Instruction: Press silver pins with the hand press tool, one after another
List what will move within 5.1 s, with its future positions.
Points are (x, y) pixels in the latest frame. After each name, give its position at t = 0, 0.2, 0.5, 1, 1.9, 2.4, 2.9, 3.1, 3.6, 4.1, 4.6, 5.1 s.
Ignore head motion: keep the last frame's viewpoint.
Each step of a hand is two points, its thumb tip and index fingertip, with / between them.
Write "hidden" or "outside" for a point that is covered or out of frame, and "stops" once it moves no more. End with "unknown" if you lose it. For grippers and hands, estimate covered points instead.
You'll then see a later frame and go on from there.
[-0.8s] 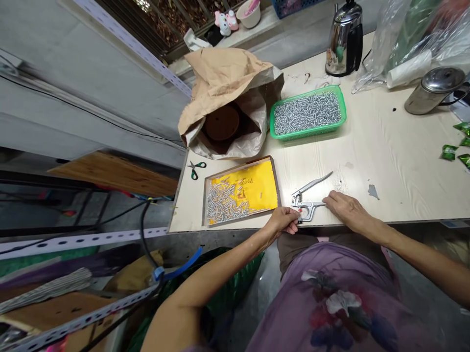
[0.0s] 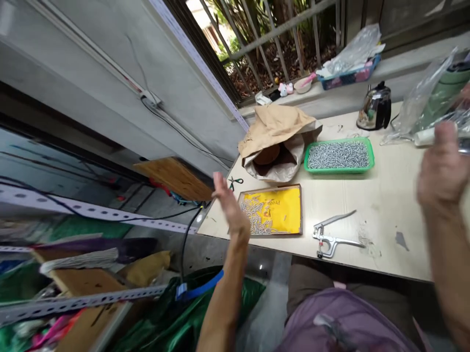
silver hand press pliers: (329, 236) (329, 236) (329, 236) (328, 236) (329, 236) (328, 237) (328, 236) (328, 236) (328, 235) (328, 237) (333, 236) (343, 234)

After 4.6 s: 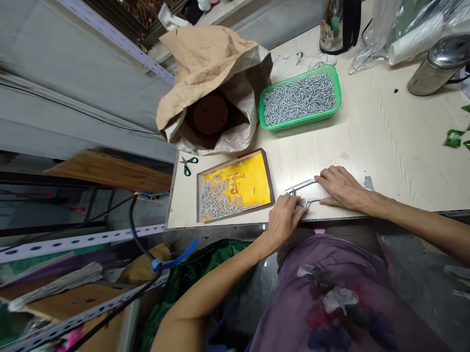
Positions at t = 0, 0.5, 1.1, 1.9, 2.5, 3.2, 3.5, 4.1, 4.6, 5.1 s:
silver hand press pliers: (306, 196) (316, 191) (319, 188) (303, 187) (302, 188) (302, 188) (302, 190) (303, 194) stops
left hand: (305, 206)/(301, 198) (321, 198)/(322, 178) (324, 187)/(320, 185) (341, 220)/(337, 200) (305, 202)/(309, 194) (261, 191)/(265, 192) (294, 200)/(293, 203) (300, 205)/(296, 210) stops
right hand: (321, 199)/(318, 181) (330, 197)/(322, 183) (325, 185)/(326, 185) (291, 198)/(295, 200) (298, 82)/(296, 78) (316, 192)/(318, 196) (321, 191)/(319, 198) (321, 195)/(322, 199) (322, 194)/(321, 199) (316, 198)/(316, 192)

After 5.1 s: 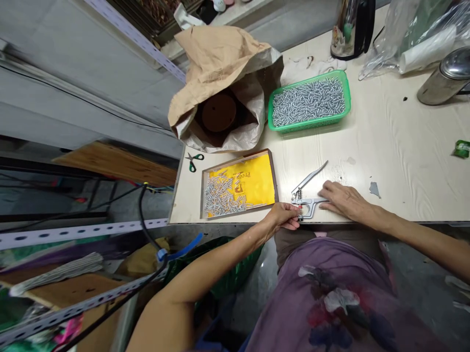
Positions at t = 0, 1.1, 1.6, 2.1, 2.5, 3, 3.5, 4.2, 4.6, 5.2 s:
silver hand press pliers: (308, 196) (318, 195) (325, 198) (321, 195) (309, 199) (308, 205) (304, 196) stops
left hand: (305, 211)/(301, 213) (325, 205)/(327, 185) (328, 205)/(326, 198) (328, 204)/(328, 191) (344, 231)/(343, 210) (339, 220)/(340, 210) (277, 178)/(283, 176) (234, 175)/(240, 176) (289, 198)/(289, 201) (295, 205)/(294, 210)
right hand: (321, 201)/(320, 195) (331, 205)/(327, 188) (336, 202)/(334, 199) (334, 203)/(329, 188) (325, 174)/(325, 174) (284, 203)/(287, 207) (302, 65)/(297, 69) (322, 186)/(315, 185) (321, 198)/(322, 200) (324, 200)/(324, 205)

